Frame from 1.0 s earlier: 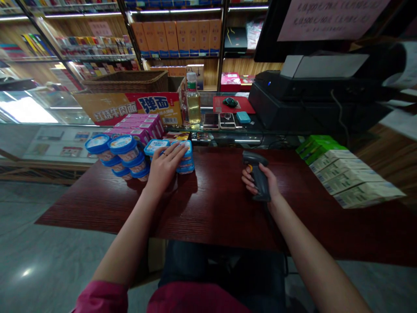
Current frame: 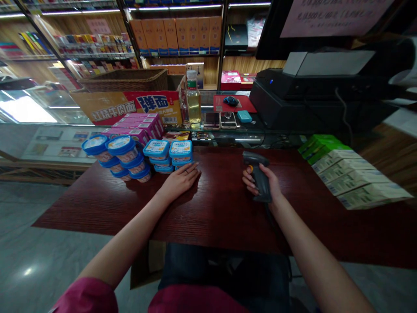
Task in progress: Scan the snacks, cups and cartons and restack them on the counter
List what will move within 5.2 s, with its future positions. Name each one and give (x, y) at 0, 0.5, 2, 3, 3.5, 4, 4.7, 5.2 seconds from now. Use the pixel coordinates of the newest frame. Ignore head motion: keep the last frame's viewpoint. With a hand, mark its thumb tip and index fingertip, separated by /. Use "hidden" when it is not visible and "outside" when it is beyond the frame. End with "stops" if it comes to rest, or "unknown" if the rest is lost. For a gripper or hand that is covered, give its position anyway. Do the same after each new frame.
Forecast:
dark gray barcode scanner: (259, 175) (303, 188) (296, 196) (276, 163) (259, 173) (264, 170) stops
white and green drink carton: (375, 196) (375, 196) (233, 162) (234, 162) (223, 152) (222, 153) (221, 155) (212, 147)
left hand: (193, 177)/(204, 174) (219, 187)/(236, 184) (228, 157)/(224, 145) (233, 162)/(231, 153) (224, 144)/(219, 150) (220, 146)/(221, 146) (219, 155)/(222, 146) (219, 154)/(228, 141)
right hand: (259, 166)/(253, 172) (304, 179)/(288, 182) (295, 182)/(286, 188) (282, 155)/(273, 163) (256, 163)/(250, 172) (262, 161)/(257, 168) stops

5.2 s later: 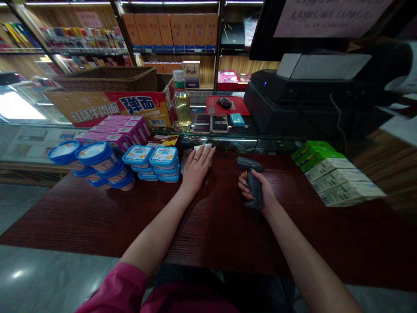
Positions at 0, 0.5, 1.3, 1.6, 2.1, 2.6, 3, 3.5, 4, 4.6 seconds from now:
dark gray barcode scanner: (253, 181) (251, 181) (262, 175) (318, 202) (396, 258) (367, 241) (260, 179) (255, 183) (251, 187) (249, 189)
white and green drink carton: (202, 152) (192, 143) stops
white and green drink carton: (352, 193) (352, 193) (352, 193) (352, 193) (356, 195) (293, 181) (221, 165) (201, 165) (205, 166) (204, 164)
left hand: (208, 162)/(217, 147) (197, 152)/(201, 138) (216, 164)/(217, 147) (282, 189)/(292, 170) (354, 204)/(369, 189) (289, 183)/(293, 165) (218, 164)/(214, 150) (202, 158)/(206, 153) (199, 157)/(212, 158) (197, 156)/(211, 154)
right hand: (250, 171)/(246, 175) (248, 171)/(245, 176) (262, 165)/(256, 171) (322, 192)/(308, 192) outside/(395, 248) (377, 229)/(352, 229) (260, 164)/(250, 175) (255, 171)/(244, 182) (248, 173)/(239, 185) (246, 175)/(239, 188)

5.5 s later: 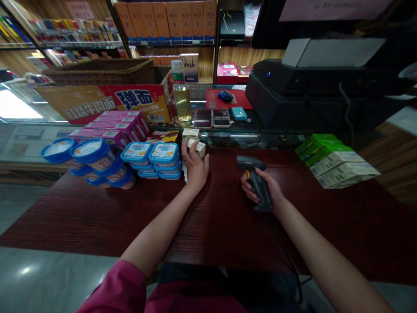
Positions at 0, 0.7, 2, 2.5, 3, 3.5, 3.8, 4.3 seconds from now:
dark gray barcode scanner: (256, 181) (258, 179) (404, 244) (408, 248) (336, 215) (273, 179) (273, 179) (277, 181)
white and green drink carton: (197, 150) (191, 141) stops
white and green drink carton: (349, 174) (349, 174) (350, 174) (355, 183) (265, 166) (225, 145) (232, 149) (235, 153)
left hand: (205, 155)/(197, 142) (197, 152)/(200, 141) (332, 181)/(326, 168) (335, 189)/(333, 178) (258, 161)/(260, 163) (226, 147)/(223, 147) (231, 155)/(224, 146) (237, 154)/(232, 149)
right hand: (254, 169)/(246, 179) (255, 168)/(247, 178) outside/(395, 232) outside/(394, 233) (342, 204)/(321, 206) (276, 167)/(264, 178) (275, 166)/(265, 177) (278, 167)/(266, 178)

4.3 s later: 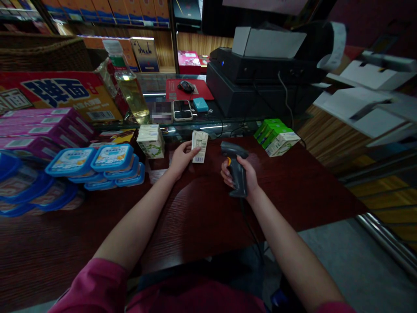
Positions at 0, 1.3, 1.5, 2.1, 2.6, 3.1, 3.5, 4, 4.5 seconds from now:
dark gray barcode scanner: (237, 168) (233, 169) (230, 170) (229, 172) (229, 172) (229, 172) (248, 166) (314, 176) (316, 175)
white and green drink carton: (199, 147) (189, 148) (187, 150) (163, 160) (156, 156) (149, 148) (150, 151) stops
left hand: (201, 147)/(197, 143) (184, 152)/(183, 138) (187, 148)/(184, 133) (157, 158)/(172, 149) (149, 148)/(160, 151) (153, 153)/(164, 151) (171, 161)/(175, 140) (269, 159)/(266, 143) (273, 155)/(272, 145)
right hand: (236, 155)/(227, 167) (231, 158)/(223, 166) (228, 159)/(222, 167) (226, 161)/(221, 169) (227, 161)/(221, 169) (227, 161)/(220, 169) (249, 156)/(240, 163) (324, 165)/(307, 170) (331, 164)/(312, 168)

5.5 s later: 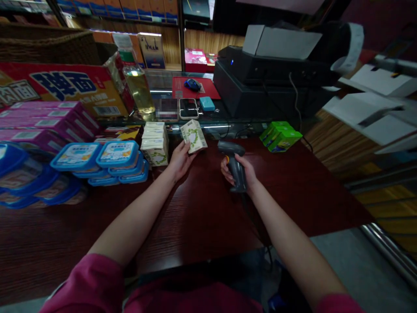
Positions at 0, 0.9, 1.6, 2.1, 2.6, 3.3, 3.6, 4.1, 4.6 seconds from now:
dark gray barcode scanner: (235, 164) (244, 164) (240, 168) (244, 163) (243, 165) (211, 166) (223, 167) (278, 172) (311, 169)
white and green drink carton: (194, 136) (203, 143) (200, 141) (199, 164) (196, 165) (155, 168) (154, 164) stops
left hand: (192, 141)/(195, 139) (203, 141)/(200, 144) (200, 139)/(197, 145) (191, 172)/(198, 162) (192, 170)/(197, 156) (144, 173)/(159, 160) (143, 166)/(158, 154) (224, 181)/(239, 165) (283, 148)/(292, 128)
right hand: (233, 152)/(226, 163) (241, 152)/(233, 162) (234, 156)/(229, 166) (243, 150)/(236, 159) (241, 152)/(235, 162) (209, 151)/(204, 162) (220, 151)/(215, 162) (281, 159)/(271, 164) (323, 157)/(307, 161)

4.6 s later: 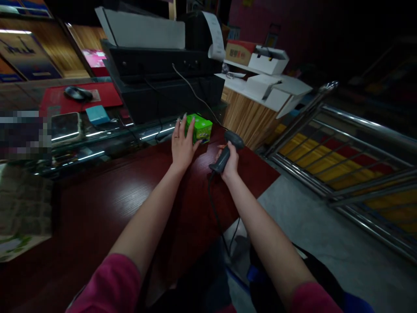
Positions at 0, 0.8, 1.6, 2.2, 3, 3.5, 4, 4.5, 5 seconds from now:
dark gray barcode scanner: (225, 153) (182, 173) (137, 188) (142, 186) stops
bright green snack box: (202, 130) (141, 155) (94, 173) (94, 175) outside outside outside outside outside
left hand: (199, 142)/(195, 120) (128, 157)/(122, 144) (70, 179)/(81, 171) (70, 177)/(74, 169) outside outside outside outside outside
right hand: (229, 140)/(221, 147) (179, 157)/(175, 170) (128, 175)/(129, 193) (133, 173)/(132, 190) (133, 171)/(133, 184) stops

